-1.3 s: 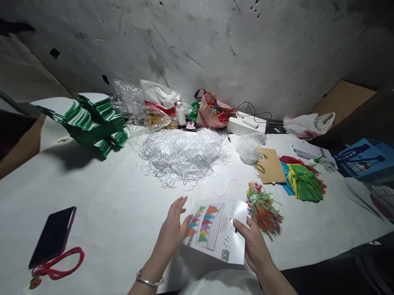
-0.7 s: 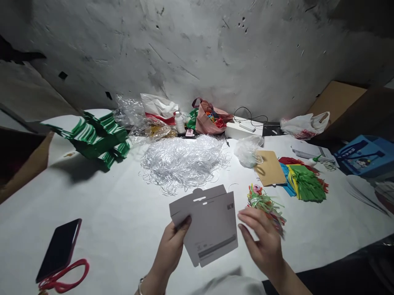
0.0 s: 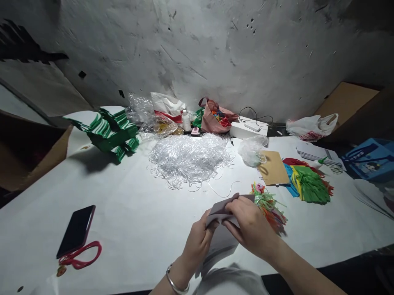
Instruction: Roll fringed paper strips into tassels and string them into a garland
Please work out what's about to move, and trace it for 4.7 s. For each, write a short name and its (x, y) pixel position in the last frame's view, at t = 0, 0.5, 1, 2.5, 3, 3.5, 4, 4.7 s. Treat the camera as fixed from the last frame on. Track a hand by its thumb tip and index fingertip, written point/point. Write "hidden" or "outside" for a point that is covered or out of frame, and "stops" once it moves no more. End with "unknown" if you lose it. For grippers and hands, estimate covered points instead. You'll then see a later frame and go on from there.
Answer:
white printed cardboard garland package: (222, 234) (228, 236) (214, 222) (222, 218) (227, 228) (227, 228) (225, 231) (240, 234)
left hand: (217, 219)/(223, 207) (224, 232)/(218, 209) (200, 213)/(201, 206) (206, 215)/(208, 213) (205, 213)/(203, 205) (203, 217)/(199, 209) (200, 225)/(191, 222) (209, 243)/(207, 248)
right hand: (227, 218)/(225, 217) (230, 225)/(234, 237) (255, 216)/(255, 198) (238, 240)/(235, 231) (245, 226)/(246, 219) (255, 226)/(258, 221) (254, 227)/(256, 228) (263, 229)/(268, 224)

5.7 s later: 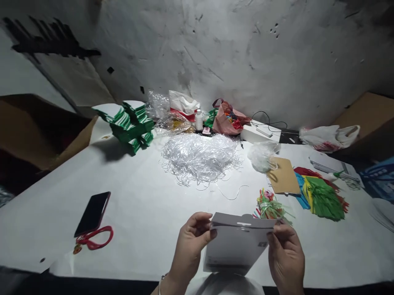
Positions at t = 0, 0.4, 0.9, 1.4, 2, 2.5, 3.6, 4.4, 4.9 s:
white printed cardboard garland package: (238, 243) (237, 245) (243, 243) (245, 242) (244, 235) (241, 237) (237, 238) (234, 237) (233, 237)
left hand: (217, 231)/(210, 224) (216, 227)/(207, 230) (216, 224)/(211, 228) (221, 216)/(223, 222) (229, 183)/(235, 183) (233, 193)/(234, 194) (239, 193)/(243, 192) (239, 194)/(243, 189) (238, 195)/(244, 188)
right hand: (270, 233)/(274, 231) (268, 235)/(267, 230) (275, 232)/(270, 234) (272, 228)/(272, 234) (273, 197)/(268, 195) (255, 200)/(254, 196) (250, 199)/(241, 187) (249, 196)/(243, 188) (250, 195)/(246, 188)

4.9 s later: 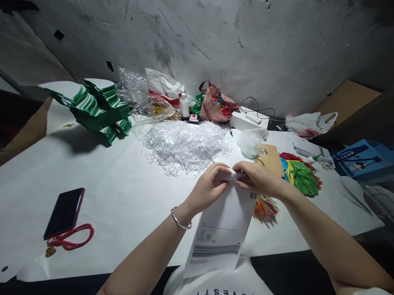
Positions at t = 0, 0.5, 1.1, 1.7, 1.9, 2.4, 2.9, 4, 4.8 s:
white printed cardboard garland package: (221, 223) (221, 223) (222, 223) (221, 221) (220, 220) (223, 211) (225, 216) (220, 219) (220, 215)
left hand: (226, 183)/(232, 175) (228, 178)/(232, 174) (230, 183)/(233, 172) (228, 182)/(231, 170) (229, 181)/(231, 169) (226, 181)/(224, 162) (226, 183)/(228, 177) (219, 195)/(221, 186) (211, 193)/(212, 184)
right hand: (238, 182)/(234, 175) (236, 182)/(233, 175) (239, 179)/(231, 172) (240, 180)/(235, 174) (241, 179)/(237, 174) (239, 183)/(239, 175) (235, 194)/(243, 194) (223, 185)/(223, 179) (231, 194)/(233, 182)

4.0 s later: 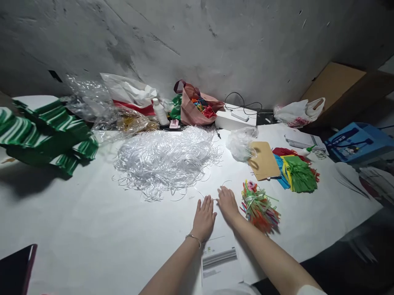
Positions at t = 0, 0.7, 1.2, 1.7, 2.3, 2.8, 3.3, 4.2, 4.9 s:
white printed cardboard garland package: (218, 242) (218, 239) (220, 226) stops
glossy brown sticker sheet: (263, 161) (263, 161) (263, 158) (271, 165) (269, 173) (272, 177) (275, 186) (293, 244) (268, 222)
left hand: (214, 212)/(215, 200) (204, 212)/(204, 201) unknown
right hand: (216, 199)/(216, 192) (226, 212)/(227, 196) (268, 167)/(268, 168) (275, 177)/(273, 179) (279, 184)/(280, 184) (289, 183)/(291, 181) unknown

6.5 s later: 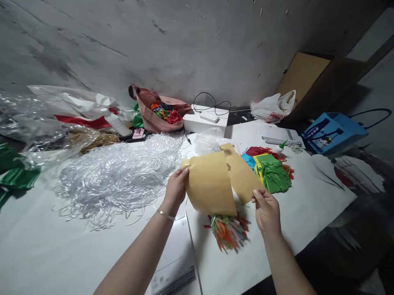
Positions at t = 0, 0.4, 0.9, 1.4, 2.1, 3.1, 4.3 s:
white printed cardboard garland package: (174, 258) (174, 258) (174, 258) (174, 258) (174, 258) (179, 261) (170, 273)
small clear sealing sticker: (251, 193) (241, 195) (200, 226) (181, 272) (164, 264) (176, 231) (152, 249)
left hand: (191, 169)/(192, 169) (195, 163)/(196, 164) (196, 223)/(198, 230) (178, 263)/(173, 276) (160, 262)/(162, 273) (159, 224)/(151, 218) (137, 249)/(144, 248)
right hand: (254, 191)/(255, 193) (245, 194)/(244, 198) (209, 238)/(201, 233) (194, 272)/(181, 272) (170, 258)/(171, 266) (177, 227)/(182, 232) (154, 244)/(161, 247)

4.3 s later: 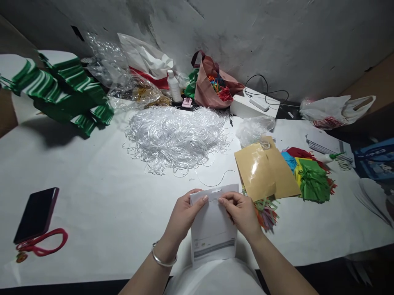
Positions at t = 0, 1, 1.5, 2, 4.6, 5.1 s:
white printed cardboard garland package: (214, 225) (221, 229) (222, 236) (222, 237) hidden hidden
small clear sealing sticker: (215, 201) (219, 208) (219, 214) hidden hidden hidden
left hand: (208, 196)/(207, 197) (216, 206)/(211, 205) (216, 208)/(215, 206) (207, 201)/(204, 198) unknown
right hand: (220, 198)/(220, 202) (227, 199)/(245, 176) (221, 210)/(244, 174) (261, 202)/(248, 179) (314, 194)/(317, 187) (341, 154)/(342, 153)

